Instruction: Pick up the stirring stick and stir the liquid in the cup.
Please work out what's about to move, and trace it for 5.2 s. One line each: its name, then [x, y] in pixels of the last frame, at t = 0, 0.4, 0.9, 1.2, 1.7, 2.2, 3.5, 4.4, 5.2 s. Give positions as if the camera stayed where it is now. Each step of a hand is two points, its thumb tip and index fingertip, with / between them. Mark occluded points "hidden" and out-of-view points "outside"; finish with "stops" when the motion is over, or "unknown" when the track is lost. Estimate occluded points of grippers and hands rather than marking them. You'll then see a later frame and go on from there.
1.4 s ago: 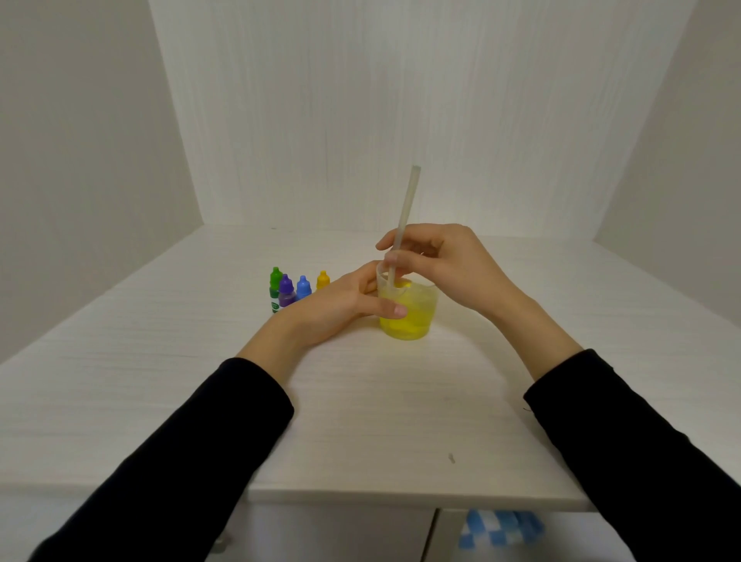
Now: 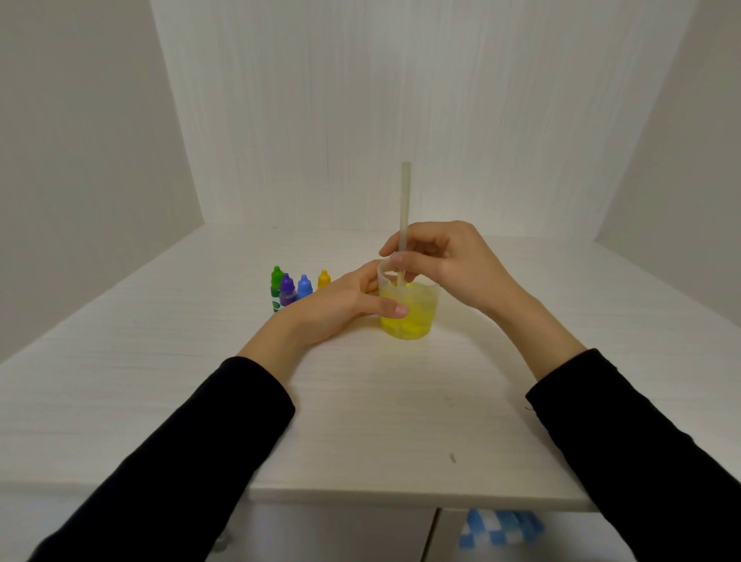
translucent stirring stick: [403, 243] [398, 247] [418, 242] [411, 238] [403, 241] [414, 244] [401, 243] [408, 242] [409, 246]
right hand: [392, 257]/[384, 255] [392, 251]/[385, 247] [411, 245]/[401, 246] [404, 254]/[397, 255] [394, 253]/[386, 250] [407, 245]/[399, 247] [393, 250]/[386, 247] [397, 259]/[391, 261] [402, 247]/[392, 247]

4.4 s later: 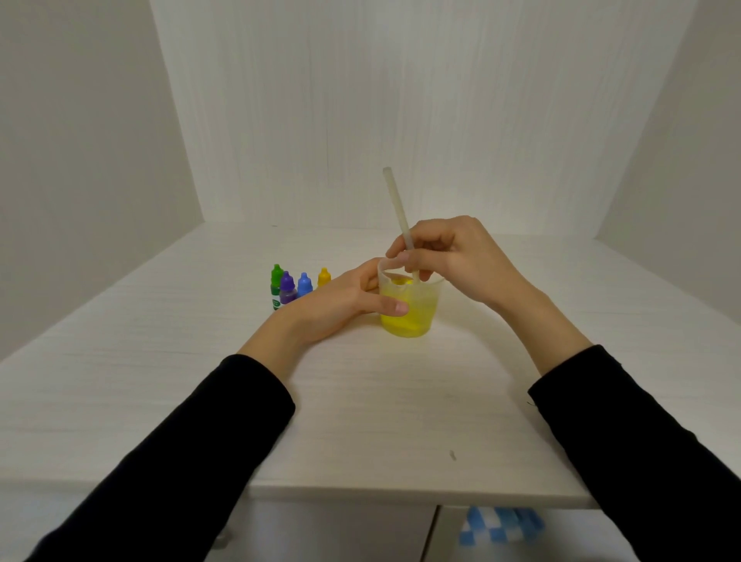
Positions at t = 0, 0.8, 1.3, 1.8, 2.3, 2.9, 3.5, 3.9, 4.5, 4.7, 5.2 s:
translucent stirring stick: [409, 240] [410, 244] [410, 238] [402, 238] [426, 230] [432, 232] [422, 248] stops
left hand: [407, 313]/[411, 272] [408, 313]/[413, 266] [405, 312]/[409, 267] [404, 310]/[413, 270] [403, 311]/[407, 265] [406, 311]/[403, 256] [406, 315]/[407, 258] [406, 314]/[404, 255] [407, 309]/[400, 253] [412, 311]/[403, 261] [422, 310]/[400, 250]
right hand: [397, 257]/[391, 258] [402, 245]/[393, 245] [404, 254]/[396, 256] [392, 249]/[384, 245] [417, 235]/[409, 237] [425, 214]/[410, 237] [418, 232]/[409, 229] [421, 218]/[404, 246] [446, 214]/[407, 254] [447, 213]/[409, 252] [450, 220]/[410, 257]

